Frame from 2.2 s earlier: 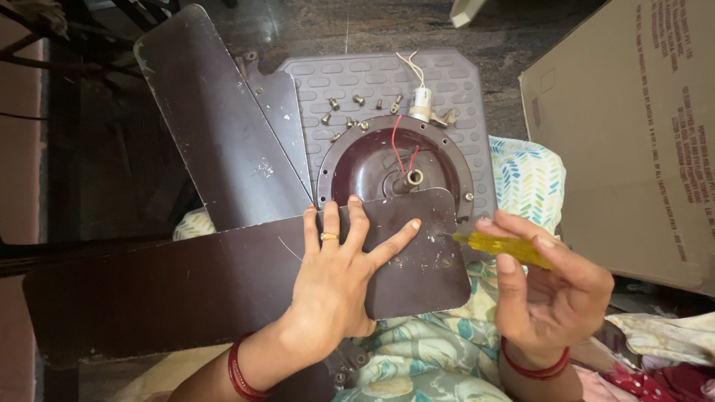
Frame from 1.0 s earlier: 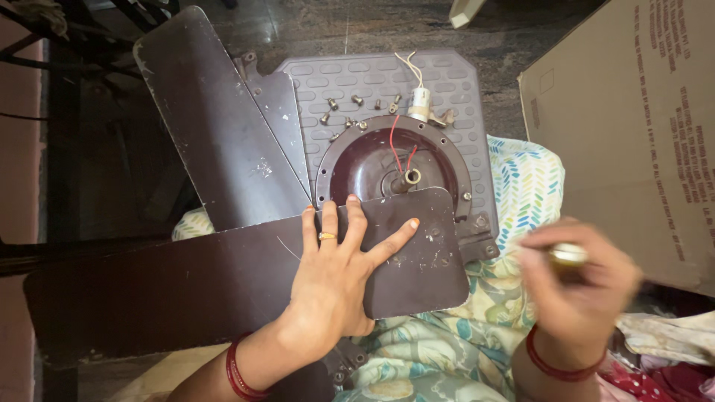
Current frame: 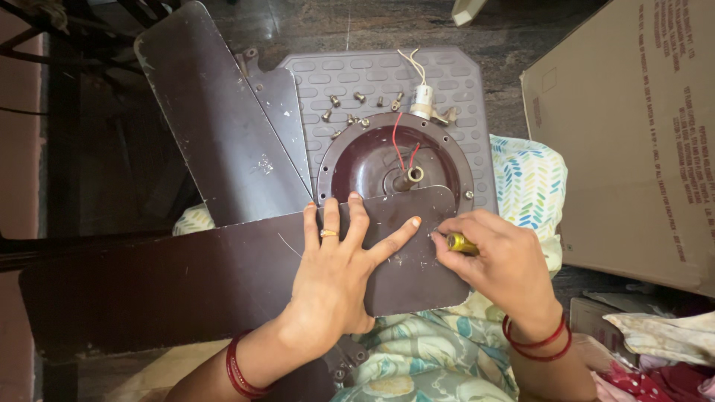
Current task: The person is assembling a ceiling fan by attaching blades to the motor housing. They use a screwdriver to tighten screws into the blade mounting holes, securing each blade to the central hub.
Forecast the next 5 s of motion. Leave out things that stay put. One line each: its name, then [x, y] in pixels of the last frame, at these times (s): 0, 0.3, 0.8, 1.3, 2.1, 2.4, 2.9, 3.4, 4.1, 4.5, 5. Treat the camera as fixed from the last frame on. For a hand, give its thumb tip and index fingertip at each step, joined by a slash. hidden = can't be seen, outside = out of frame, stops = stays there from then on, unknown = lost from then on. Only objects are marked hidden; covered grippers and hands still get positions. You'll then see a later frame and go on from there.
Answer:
yellow screwdriver: [460, 243] [464, 242] [469, 248] [474, 246] [575, 256] [506, 227] [509, 230] [561, 287] [540, 249] [531, 273] [508, 264]
left hand: [366, 322]/[419, 214] [365, 320]/[423, 213] [365, 315]/[425, 212] [367, 312]/[424, 211] [367, 318]/[426, 211] [369, 316]/[427, 213] [333, 332]/[390, 213] [349, 333]/[404, 208] [349, 336]/[408, 207] [350, 334]/[411, 213] [349, 333]/[412, 212]
right hand: [438, 241]/[446, 228] [443, 242]/[446, 228] [444, 241]/[450, 231] [443, 242]/[450, 223] [525, 225]/[517, 217] [466, 214]/[473, 203] [475, 218]/[481, 208] [541, 279]/[529, 255] [513, 242]/[530, 227] [507, 264]/[514, 252] [481, 261]/[485, 248]

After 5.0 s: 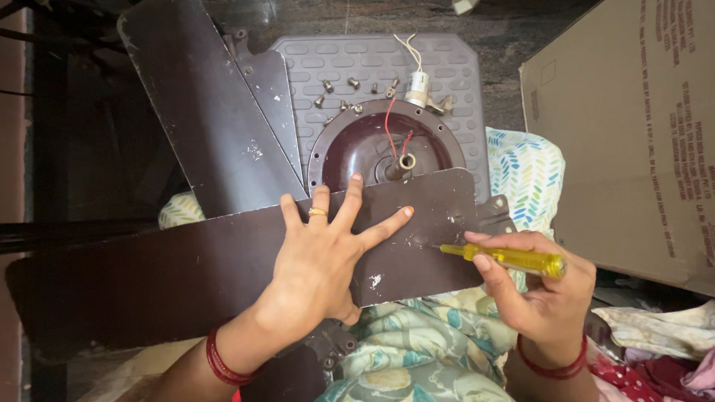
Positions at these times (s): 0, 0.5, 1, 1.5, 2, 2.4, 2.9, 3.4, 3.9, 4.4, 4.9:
yellow screwdriver: [508, 258] [497, 255] [486, 257] [478, 257] [481, 256] [475, 260] [464, 265] [464, 242] [483, 247] [462, 238] [457, 251]
right hand: [481, 254]/[485, 241] [469, 250]/[477, 236] [453, 257]/[466, 239] [445, 254]/[493, 237] [450, 252]/[497, 240] [448, 262]/[483, 244] [460, 283]/[456, 273] [454, 257]/[475, 243] [461, 252]/[485, 235] [453, 244]/[486, 228] [578, 259]/[525, 268]

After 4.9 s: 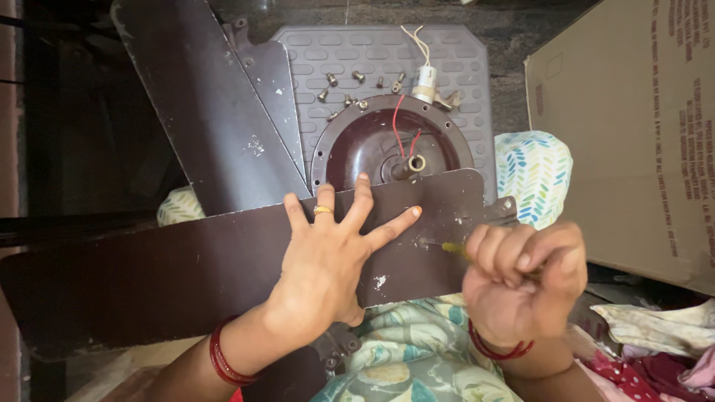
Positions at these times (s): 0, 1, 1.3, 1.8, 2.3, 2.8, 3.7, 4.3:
yellow screwdriver: [460, 250] [438, 245] [506, 249] [515, 262] [514, 251] [504, 241] [499, 248] [495, 243]
right hand: [587, 262]/[530, 269] [515, 255]/[506, 274] [543, 256]/[512, 232] [494, 267]/[527, 249] [498, 250]/[523, 242] [480, 238]/[524, 217] [475, 247]/[518, 234] [466, 245]/[508, 226]

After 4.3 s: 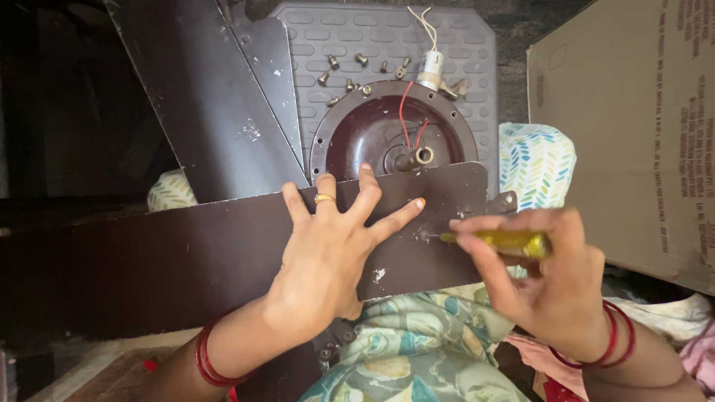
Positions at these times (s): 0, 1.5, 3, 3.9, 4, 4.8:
yellow screwdriver: [500, 240] [495, 271] [532, 225] [519, 251] [499, 253] [504, 254]
left hand: [342, 303]/[423, 197] [344, 312]/[415, 196] [347, 302]/[420, 191] [344, 305]/[420, 196] [343, 303]/[420, 196] [353, 313]/[422, 190]
right hand: [470, 240]/[515, 223] [477, 277]/[484, 265] [523, 198]/[493, 237] [471, 254]/[494, 262] [452, 279]/[488, 264] [485, 238]/[507, 241]

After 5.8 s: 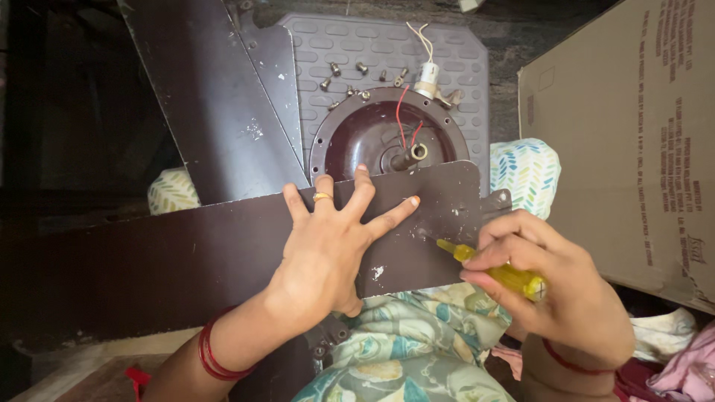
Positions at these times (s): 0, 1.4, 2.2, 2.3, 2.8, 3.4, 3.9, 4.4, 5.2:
yellow screwdriver: [497, 270] [493, 234] [486, 245] [487, 243] [488, 241] [483, 254] [489, 250] [486, 249] [486, 244]
right hand: [474, 276]/[476, 260] [476, 244]/[551, 236] [479, 256]/[533, 249] [477, 250]/[540, 244] [478, 244]/[535, 246] [470, 266]/[537, 259] [490, 250]/[552, 252] [494, 258]/[546, 247] [499, 256]/[535, 237]

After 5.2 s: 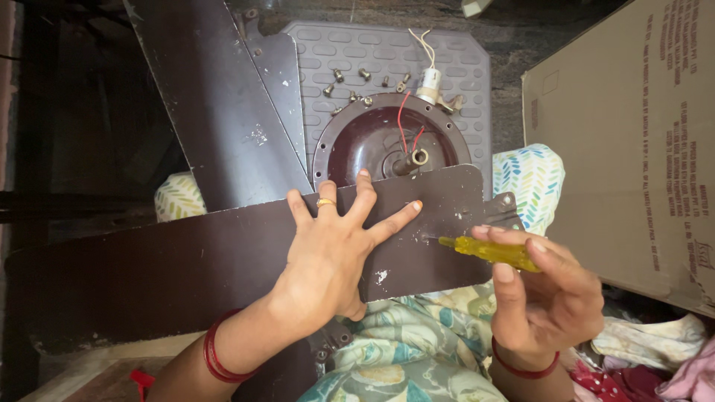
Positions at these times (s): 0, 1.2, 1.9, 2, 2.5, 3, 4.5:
right hand: [502, 263]/[538, 244] [466, 261]/[539, 258] [476, 256]/[529, 245] [462, 258]/[526, 249] [495, 256]/[540, 245] [477, 243]/[550, 254] [455, 242]/[527, 239]

